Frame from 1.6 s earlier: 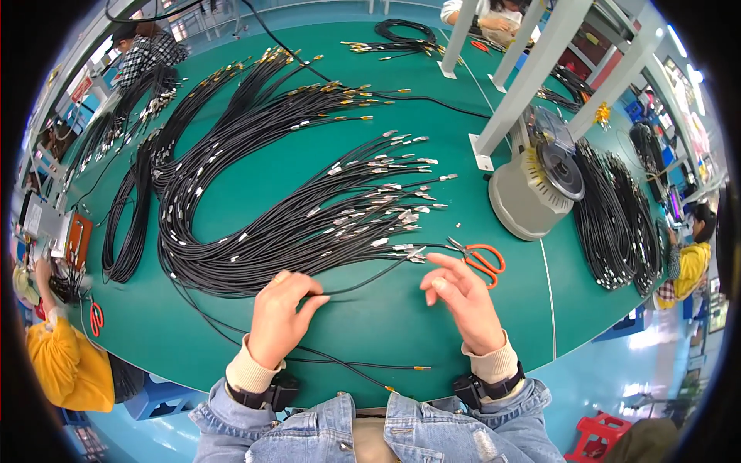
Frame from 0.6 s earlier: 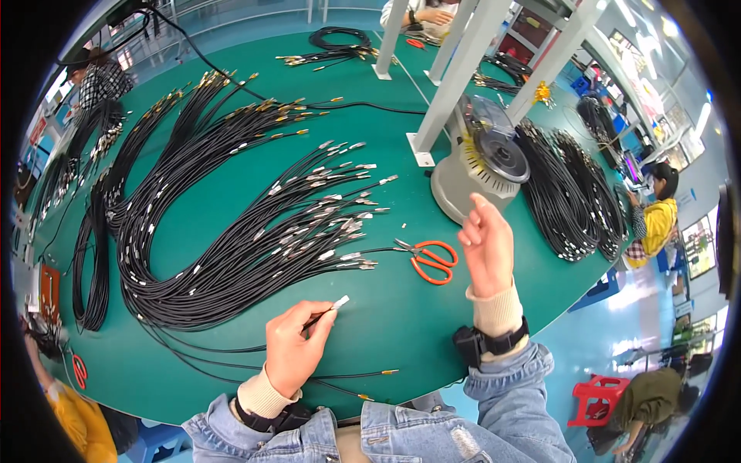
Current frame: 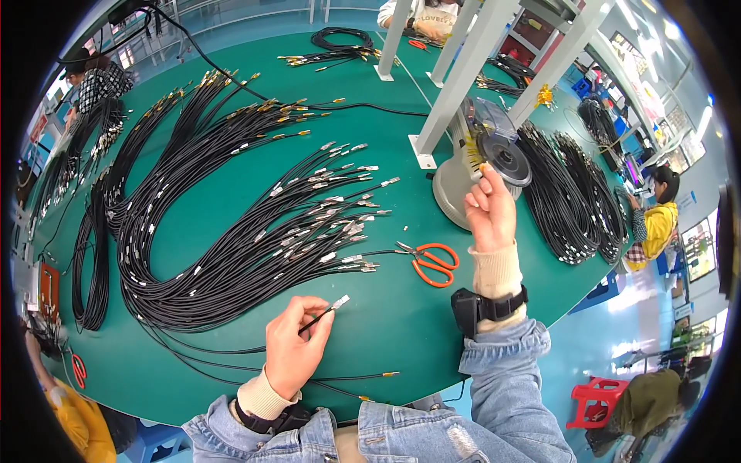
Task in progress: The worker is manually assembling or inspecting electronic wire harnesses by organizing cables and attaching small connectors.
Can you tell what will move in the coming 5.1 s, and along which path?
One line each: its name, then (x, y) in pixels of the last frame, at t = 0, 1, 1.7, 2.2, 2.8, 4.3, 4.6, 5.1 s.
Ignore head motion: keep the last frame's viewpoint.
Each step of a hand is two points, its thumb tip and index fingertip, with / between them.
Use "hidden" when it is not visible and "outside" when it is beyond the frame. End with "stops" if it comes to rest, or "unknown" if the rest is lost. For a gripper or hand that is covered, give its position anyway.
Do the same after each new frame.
black cable with metal connector: (331, 308) (341, 314) (345, 315) (336, 309) (338, 316) (330, 331) (333, 330) (334, 326)
piece of yellow tape: (484, 168) (345, 323) (346, 322) (339, 317) (341, 317) (331, 330) (335, 327) (336, 326)
left hand: (330, 316)/(321, 307) (333, 325)/(334, 320) (334, 327)/(337, 319) (324, 320)/(330, 307) (330, 320)/(328, 312) (318, 324)/(325, 356) (324, 323)/(334, 352) (343, 329)/(343, 337)
right hand: (490, 167)/(485, 168) (352, 320)/(348, 324) (353, 318)/(349, 323) (361, 325)/(350, 324) (345, 326)/(344, 324) (344, 330)/(336, 324) (346, 321)/(336, 318) (347, 324)/(337, 317)

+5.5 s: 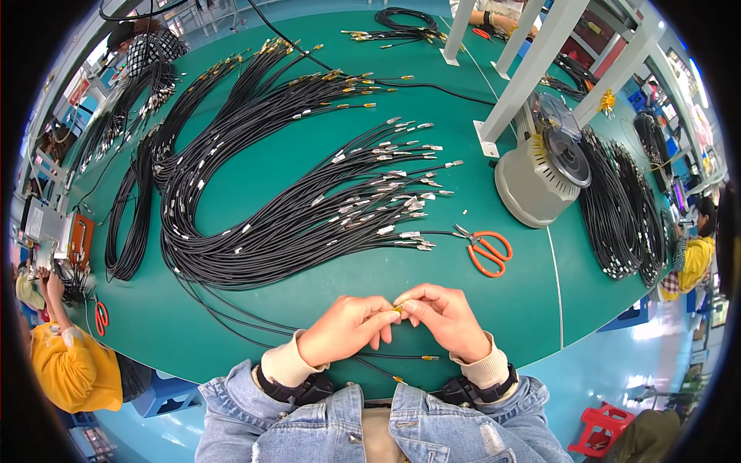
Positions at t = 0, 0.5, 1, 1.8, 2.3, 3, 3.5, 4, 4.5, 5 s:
orange-handled scissors: (485, 250) (485, 250) (485, 250) (485, 250) (485, 250) (485, 250) (485, 250) (482, 249) (451, 317) (422, 338)
black cable with metal connector: (393, 309) (401, 307) (394, 324) stops
black cable with metal connector: hidden hidden hidden hidden (376, 241) (386, 272) (386, 284) (383, 300) (380, 319) (375, 322)
piece of yellow tape: (396, 310) (405, 308) (406, 322) stops
left hand: (394, 314)/(394, 321) (397, 310)/(396, 314) (342, 255)/(338, 248) (330, 252)/(330, 252) (332, 256)/(331, 251) (364, 285)/(362, 274) (382, 293)/(381, 285) (381, 304)/(374, 298) (375, 326)/(365, 315) (370, 331)/(357, 316)
right hand: (407, 301)/(397, 299) (412, 304)/(402, 303) (415, 305)/(415, 304) (414, 302)/(413, 300) (428, 286)/(421, 277) (408, 269)/(400, 263) (403, 282)/(396, 284) (499, 257)/(493, 235) (445, 330)/(433, 283) (423, 351)/(403, 319)

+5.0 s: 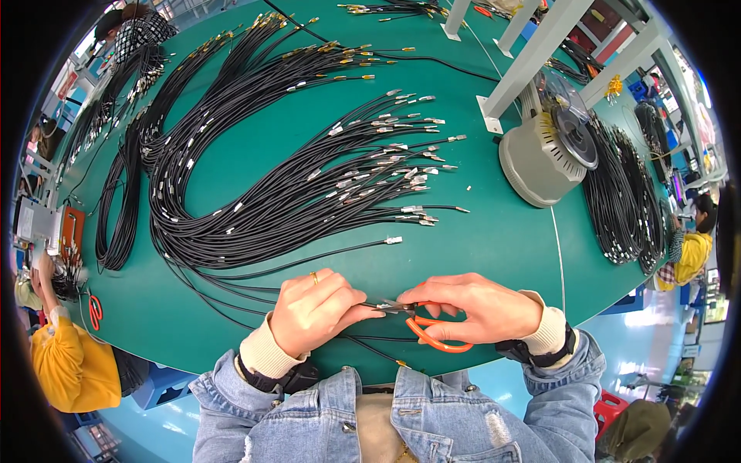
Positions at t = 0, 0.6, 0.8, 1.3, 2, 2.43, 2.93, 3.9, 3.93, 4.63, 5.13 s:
orange-handled scissors: (428, 323) (428, 322) (429, 323) (427, 318) (507, 238) stops
black cable with metal connector: (376, 306) (375, 304) (376, 305) (375, 303) (374, 270) (359, 251) (363, 254) (379, 269) (379, 269) (378, 276) (377, 266)
piece of yellow tape: hidden hidden hidden hidden hidden (548, 129) (493, 171) (383, 273) stops
left hand: (372, 315)/(357, 299) (374, 313)/(355, 298) (375, 315)/(356, 298) (376, 314)/(356, 299) (373, 278)/(377, 260) (355, 262)/(352, 246) (356, 262)/(355, 249) (370, 277)/(373, 266) (370, 277)/(374, 266) (372, 281)/(379, 264) (361, 277)/(375, 257)
right hand: (429, 336)/(407, 302) (426, 336)/(401, 303) (429, 336)/(402, 303) (426, 330)/(400, 301) (513, 223)/(515, 208) (550, 138)/(542, 139) (504, 173)/(495, 177) (385, 280)/(383, 285) (385, 280)/(383, 285) (387, 276)/(386, 285) (391, 282)/(381, 280)

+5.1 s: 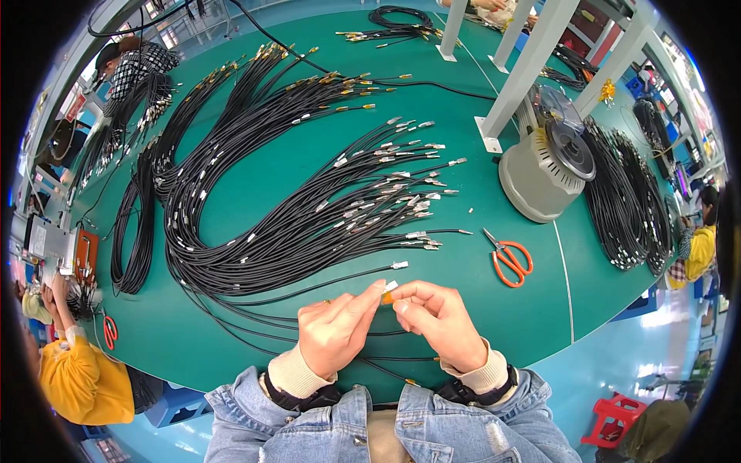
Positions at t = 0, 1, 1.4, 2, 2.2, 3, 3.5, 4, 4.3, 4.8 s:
black cable with metal connector: (383, 291) (381, 296) (382, 296) (377, 316) (376, 314) (389, 309) (391, 331) stops
black cable with metal connector: (390, 267) (390, 267) (390, 267) (390, 267) (390, 267) (390, 267) (390, 267) (401, 269) (401, 280) (403, 282)
piece of yellow tape: (387, 299) (384, 296) (386, 295) (379, 315) (378, 313) (395, 308) (402, 334) stops
piece of yellow tape: hidden hidden hidden hidden hidden hidden hidden hidden (538, 132) (595, 138)
left hand: (369, 301)/(381, 282) (372, 299)/(370, 300) (372, 300)/(371, 305) (369, 311)/(375, 334) (367, 309)/(371, 336) (389, 312)/(389, 305) (378, 282)/(376, 271) (376, 275)/(369, 273) (378, 285)/(371, 281) (379, 288)/(377, 281)
right hand: (397, 305)/(387, 303) (389, 302)/(383, 301) (388, 303)/(385, 302) (382, 312)/(379, 304) (385, 315)/(379, 305) (404, 309)/(398, 302) (441, 313)/(435, 309) (553, 160)/(543, 158) (543, 139)/(538, 141) (581, 147)/(581, 137)

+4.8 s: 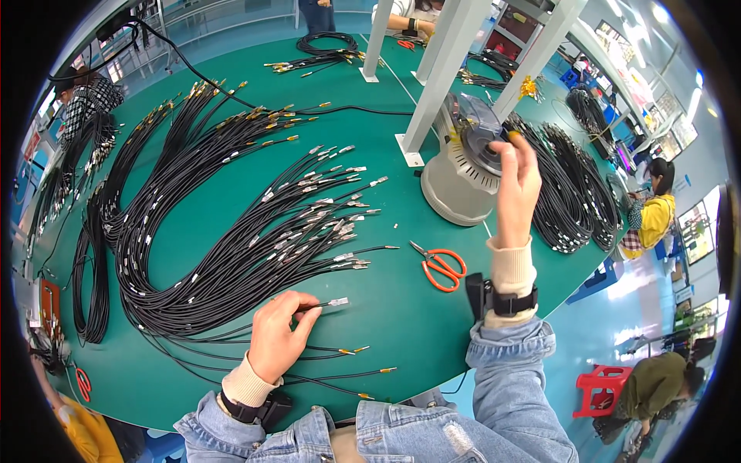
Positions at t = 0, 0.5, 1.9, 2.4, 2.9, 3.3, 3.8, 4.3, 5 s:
black cable with metal connector: (328, 303) (321, 304) (331, 316) (332, 315) (333, 317) (334, 317) (338, 318) (329, 311) (328, 317)
piece of yellow tape: (513, 135) (421, 233) (339, 320) (340, 318) (341, 318) (340, 318) (336, 317) stops
left hand: (315, 312)/(312, 306) (319, 313)/(319, 304) (325, 326)/(325, 316) (326, 327)/(325, 316) (326, 328)/(327, 318) (327, 327)/(327, 318) (325, 328)/(334, 314) (319, 322)/(324, 307) (322, 322)/(320, 319)
right hand: (498, 147)/(499, 137) (430, 236)/(426, 236) (340, 324)/(346, 328) (341, 323)/(346, 326) (341, 324)/(348, 327) (343, 324)/(348, 327) (344, 325)/(344, 328) (346, 328)/(339, 322) (339, 327)/(338, 326)

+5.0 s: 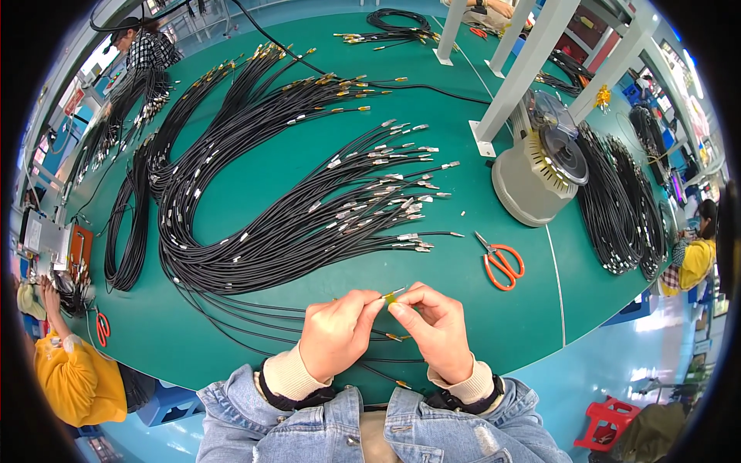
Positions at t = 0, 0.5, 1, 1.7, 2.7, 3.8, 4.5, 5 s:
black cable with metal connector: (386, 297) (386, 300) (383, 308) (385, 307) (386, 332) stops
black cable with metal connector: hidden hidden hidden hidden hidden (349, 243) (409, 306) (400, 304)
piece of yellow tape: (390, 299) (390, 299) (386, 307) (392, 305) (396, 335) stops
left hand: (376, 301)/(376, 298) (377, 302)/(377, 309) (373, 304)/(377, 325) (387, 313)/(385, 312) (352, 263)/(350, 251) (318, 253)/(310, 249) (398, 315)/(397, 307) (394, 312)/(395, 308)
right hand: (393, 309)/(392, 308) (392, 308)/(392, 305) (388, 311)/(389, 306) (403, 304)/(397, 295) (427, 316)/(424, 309) (428, 334)/(420, 327) (430, 300)/(422, 295) (581, 211)/(573, 207)

